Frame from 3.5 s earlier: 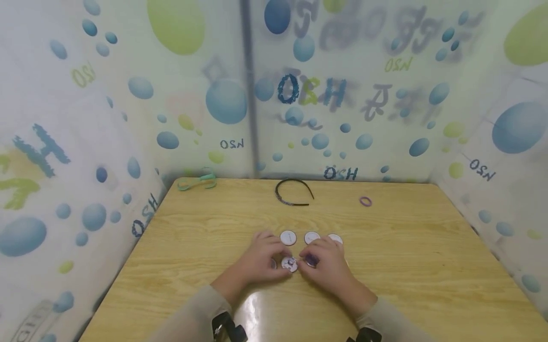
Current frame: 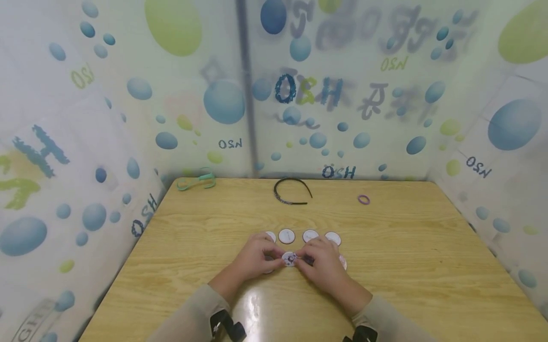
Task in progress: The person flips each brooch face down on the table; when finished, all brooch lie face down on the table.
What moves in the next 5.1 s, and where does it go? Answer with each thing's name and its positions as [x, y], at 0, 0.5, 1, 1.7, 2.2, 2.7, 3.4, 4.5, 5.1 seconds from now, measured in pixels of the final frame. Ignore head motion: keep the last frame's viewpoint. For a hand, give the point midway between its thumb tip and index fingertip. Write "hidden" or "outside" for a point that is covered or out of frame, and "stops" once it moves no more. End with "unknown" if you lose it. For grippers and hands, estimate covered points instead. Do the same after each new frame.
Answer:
left hand: [281, 261] [281, 261] [282, 260] [282, 262] [283, 262] [281, 264] [281, 263] [303, 260] [305, 257]
right hand: [289, 261] [290, 261] [290, 261] [290, 263] [289, 265] [288, 266] [290, 260] [312, 259] [313, 261]

